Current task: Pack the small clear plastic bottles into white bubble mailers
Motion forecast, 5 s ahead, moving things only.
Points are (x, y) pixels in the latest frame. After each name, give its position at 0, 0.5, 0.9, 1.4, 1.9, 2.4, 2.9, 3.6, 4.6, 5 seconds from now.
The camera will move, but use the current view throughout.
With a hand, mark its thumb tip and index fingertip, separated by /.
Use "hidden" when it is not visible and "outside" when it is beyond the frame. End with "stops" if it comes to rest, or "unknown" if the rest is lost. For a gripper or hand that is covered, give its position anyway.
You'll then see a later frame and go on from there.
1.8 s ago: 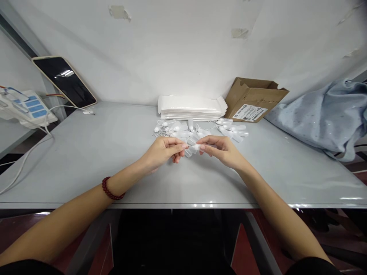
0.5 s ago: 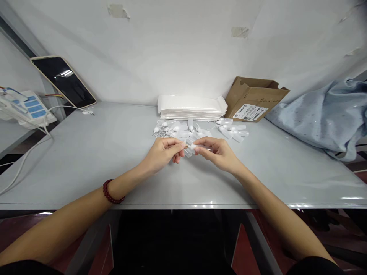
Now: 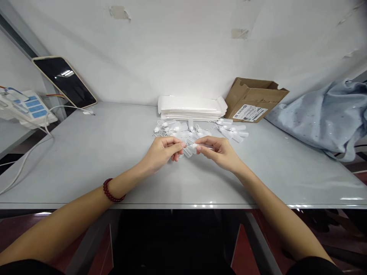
small clear plastic bottle with white cap: (200, 147) (199, 148) (200, 150) (201, 148) (198, 149) (198, 150) (205, 135) (206, 138) hidden hidden
small clear plastic bottle with white cap: (225, 133) (225, 133) (225, 133) (225, 133) (225, 133) (225, 133) (225, 133) (228, 132) (205, 139) (202, 143)
left hand: (186, 144)/(182, 154) (187, 146)/(184, 154) (188, 148)/(186, 154) (187, 145)/(185, 153) (186, 147)/(183, 154) (187, 148)/(182, 155) (178, 139)/(182, 140) (179, 141)/(182, 142) (184, 141)/(185, 140) (186, 141)/(183, 147)
right hand: (196, 147)/(193, 148) (195, 149)/(193, 150) (196, 150)/(194, 152) (197, 149)/(194, 150) (194, 150)/(191, 150) (193, 151)/(190, 150) (203, 136)/(202, 126) (223, 134)/(222, 130) (202, 141)/(201, 137) (200, 145)/(198, 142)

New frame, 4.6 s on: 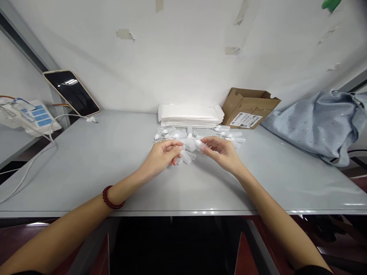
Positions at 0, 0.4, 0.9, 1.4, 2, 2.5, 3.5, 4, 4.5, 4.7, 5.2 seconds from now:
small clear plastic bottle with white cap: (203, 146) (200, 150) (198, 153) stops
left hand: (183, 148)/(184, 147) (185, 148)/(182, 154) (184, 147)/(183, 153) (184, 148)/(182, 155) (183, 149)/(181, 157) (184, 150)/(181, 158) (182, 146)/(181, 154) (182, 149)/(181, 154) (182, 149)/(181, 156) (182, 148)/(181, 155) (181, 145)/(184, 150)
right hand: (200, 148)/(200, 144) (198, 152)/(196, 149) (196, 155)/(194, 154) (196, 155)/(194, 154) (195, 155)/(192, 154) stops

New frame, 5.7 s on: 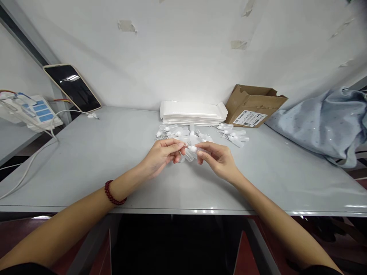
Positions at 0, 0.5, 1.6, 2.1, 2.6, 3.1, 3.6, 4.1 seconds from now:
small clear plastic bottle with white cap: (198, 150) (199, 150) (206, 141) (210, 148) (210, 148) (210, 148) hidden hidden
small clear plastic bottle with white cap: (237, 142) (237, 142) (237, 142) (237, 141) (238, 141) (232, 140) (215, 145) (211, 148)
right hand: (198, 152)/(193, 150) (198, 151)/(193, 149) (203, 143)/(201, 139) (217, 136)/(211, 128) (237, 143)/(234, 138) (229, 143)/(228, 141) (214, 142)/(208, 142) (212, 143)/(206, 144)

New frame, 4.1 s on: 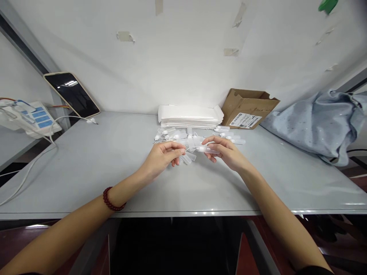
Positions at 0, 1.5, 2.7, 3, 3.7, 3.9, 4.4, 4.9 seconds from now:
small clear plastic bottle with white cap: (208, 150) (203, 154) (202, 156) (201, 156) (202, 154) (202, 155) stops
left hand: (186, 150)/(186, 151) (187, 153)/(186, 155) (186, 155)/(185, 157) (186, 156)/(185, 158) (188, 156)/(187, 157) (187, 156)/(186, 158) (186, 158)/(187, 160) (187, 160)/(188, 162)
right hand: (209, 146)/(204, 146) (202, 148)/(199, 150) (199, 150)/(197, 155) (198, 152)/(196, 155) (201, 147)/(199, 155) (198, 147)/(198, 155) (195, 149)/(197, 158) (195, 150)/(197, 159)

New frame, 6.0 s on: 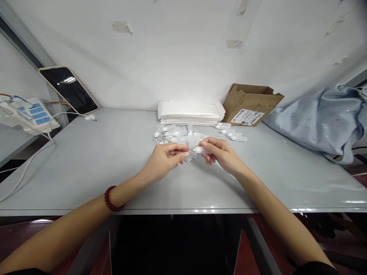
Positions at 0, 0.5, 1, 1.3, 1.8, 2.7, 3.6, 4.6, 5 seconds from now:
small clear plastic bottle with white cap: (239, 138) (239, 138) (239, 138) (239, 138) (239, 137) (204, 150) (201, 158) stops
left hand: (191, 154)/(190, 151) (188, 153)/(189, 156) (185, 154)/(183, 159) (172, 131)/(172, 131) (169, 134)/(172, 132) (182, 144)/(184, 141) (185, 150)/(184, 155) stops
right hand: (202, 142)/(202, 151) (199, 145)/(201, 154) (200, 144)/(197, 146) (219, 128)/(218, 130) (240, 140)/(233, 137) (202, 153)/(197, 150) (199, 162)/(194, 156) stops

